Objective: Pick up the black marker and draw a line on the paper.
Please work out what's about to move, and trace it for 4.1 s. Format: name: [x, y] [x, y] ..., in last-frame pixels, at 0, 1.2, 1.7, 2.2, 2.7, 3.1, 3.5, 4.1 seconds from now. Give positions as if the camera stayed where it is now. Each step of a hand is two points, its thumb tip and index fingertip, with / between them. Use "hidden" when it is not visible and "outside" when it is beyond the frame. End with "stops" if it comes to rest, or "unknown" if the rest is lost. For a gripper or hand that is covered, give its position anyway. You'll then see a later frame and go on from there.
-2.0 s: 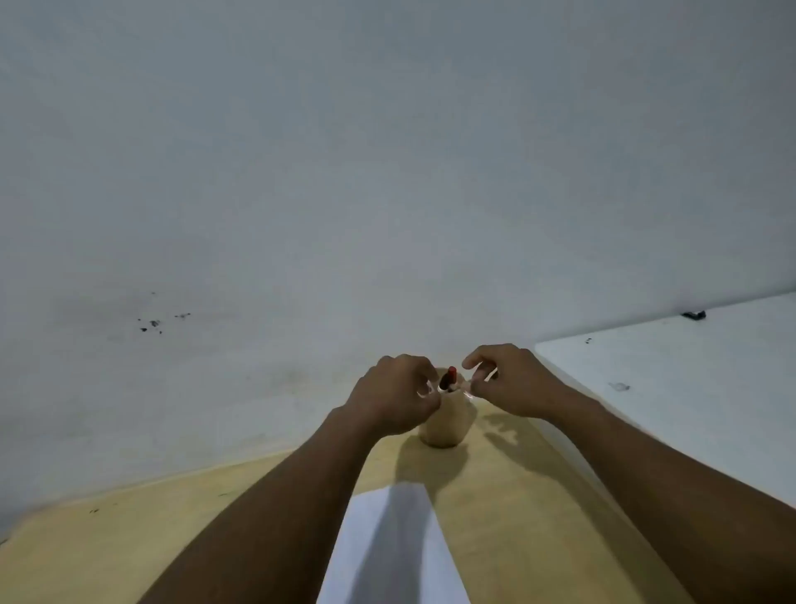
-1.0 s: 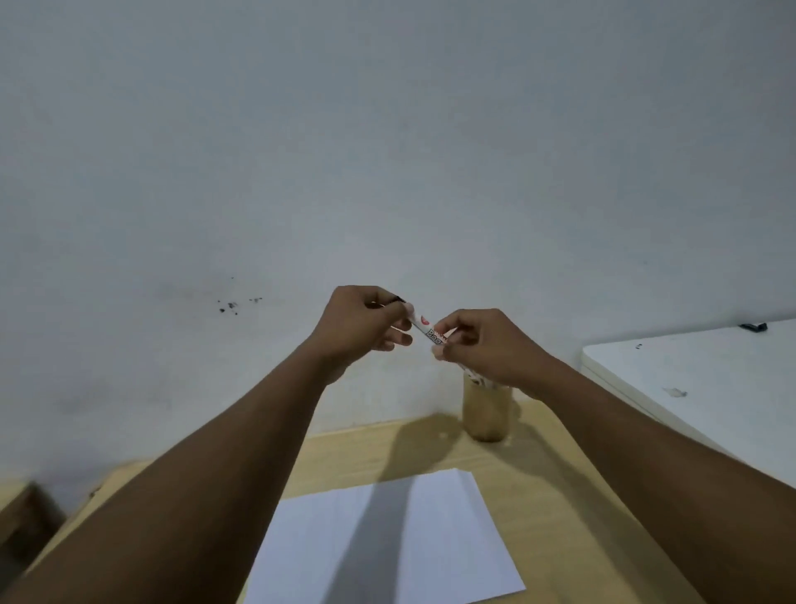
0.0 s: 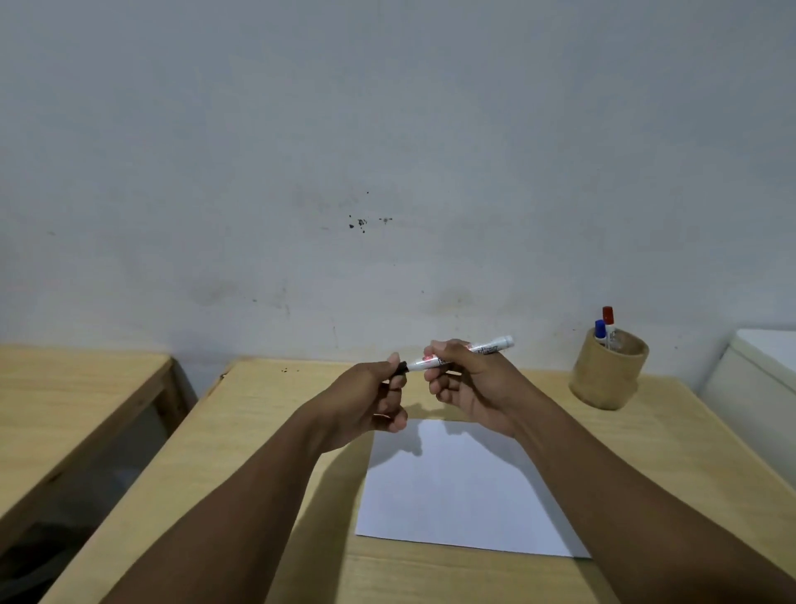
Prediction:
black marker: [455, 355] [428, 397] [421, 398] [435, 385] [471, 359] [471, 360] [465, 358] [474, 355]
black marker cap: [399, 369] [369, 395] [369, 395] [369, 395] [369, 395] [402, 337] [406, 348] [455, 314]
left hand: [398, 355]/[395, 389] [373, 438]/[354, 401] [382, 458]/[362, 411] [380, 457]/[362, 413] [396, 383]/[382, 363] [401, 364]/[404, 365] [400, 371]/[401, 374] [429, 323]/[439, 325]
right hand: [430, 346]/[428, 357] [395, 406]/[397, 410] [386, 411]/[390, 415] [400, 388]/[405, 394] [440, 361]/[440, 362] [445, 367]/[449, 362] [449, 360]/[439, 357] [474, 361]/[483, 358]

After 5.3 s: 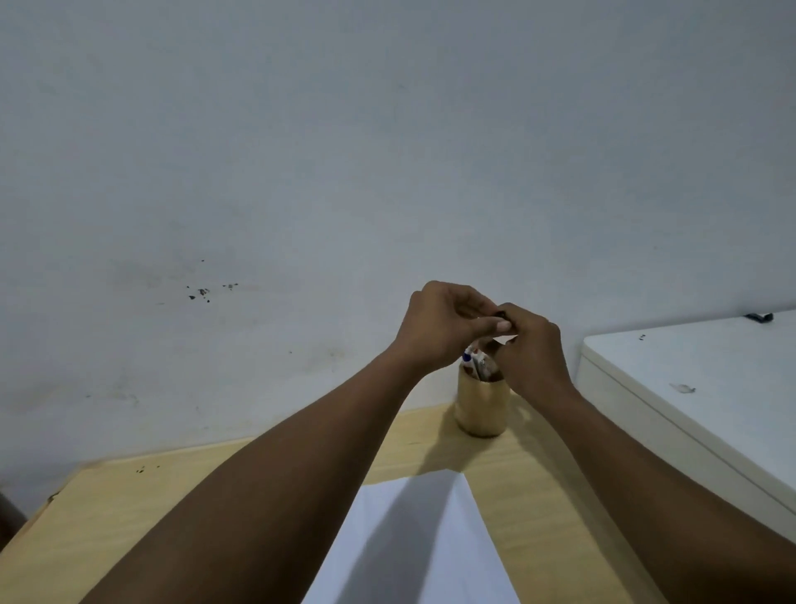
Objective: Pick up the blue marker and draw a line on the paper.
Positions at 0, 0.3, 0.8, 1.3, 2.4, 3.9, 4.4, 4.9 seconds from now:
black marker: [490, 341] [496, 333] hidden hidden [495, 371] stops
blue marker: [470, 366] [470, 366] [471, 369] [454, 327] [325, 424] [344, 420] [409, 391] [435, 378]
black marker cap: [500, 316] [501, 294] hidden hidden [497, 362] stops
blue marker cap: [466, 357] [466, 357] [467, 361] [434, 302] hidden [216, 441] [338, 392] [379, 372]
left hand: [503, 325]/[492, 316] [507, 299]/[496, 295] [465, 363]/[465, 353] [433, 288]/[429, 296] [213, 478]/[185, 501] [228, 442]/[230, 451] [344, 392]/[352, 391] [392, 371]/[395, 376]
right hand: [485, 342]/[484, 333] [488, 330]/[492, 319] [483, 358]/[499, 336] [445, 340]/[448, 326] [293, 438]/[294, 441] [319, 416]/[311, 418] [393, 387]/[382, 396] [424, 360]/[415, 384]

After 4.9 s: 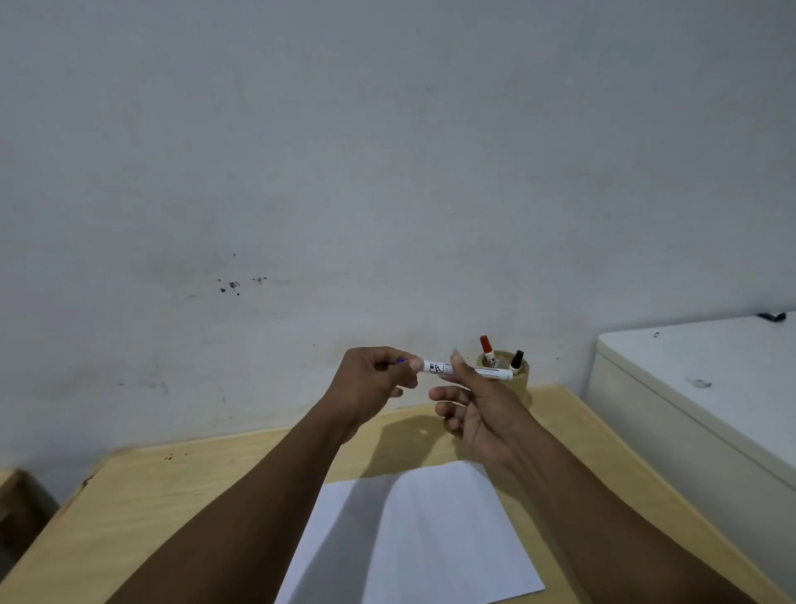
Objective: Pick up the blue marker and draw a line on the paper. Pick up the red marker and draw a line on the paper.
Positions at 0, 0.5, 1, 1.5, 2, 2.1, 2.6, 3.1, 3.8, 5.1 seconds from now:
blue marker: [458, 370] [487, 356] stops
red marker: [489, 354] [489, 354] [485, 351] [494, 355] [407, 317] [370, 324] [288, 437] [336, 420] [331, 463] [393, 407]
blue marker cap: [403, 364] [467, 335] [487, 344] stops
red marker cap: [485, 344] [485, 344] [481, 341] [483, 337] [379, 286] [337, 298] [231, 450] [236, 470] [243, 498] [328, 405]
left hand: [417, 362]/[420, 367] [480, 334]/[476, 335] [483, 344]/[480, 330] [488, 336]/[481, 343] [371, 281]/[372, 294] [330, 293]/[333, 309] [226, 444]/[219, 471] [220, 462]/[215, 498] [258, 499]/[232, 517] [324, 405]/[334, 406]
right hand: [449, 352]/[438, 375] [545, 360]/[539, 366] [512, 356]/[509, 351] [505, 364]/[503, 364] [437, 342]/[445, 318] [398, 349]/[402, 327] [265, 431]/[265, 444] [317, 419]/[304, 424] [298, 473]/[309, 483] [363, 393]/[361, 404]

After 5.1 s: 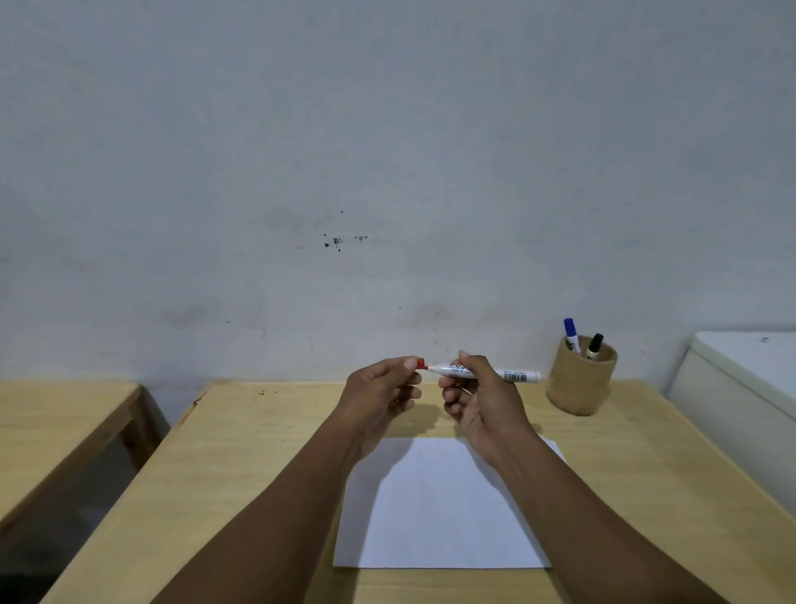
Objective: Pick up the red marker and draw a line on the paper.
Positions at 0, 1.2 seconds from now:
red marker: [483, 374] [584, 323]
red marker cap: [419, 364] [570, 299]
left hand: [416, 363]/[424, 365] [578, 297]/[571, 300]
right hand: [455, 357]/[453, 366] [606, 357]/[596, 359]

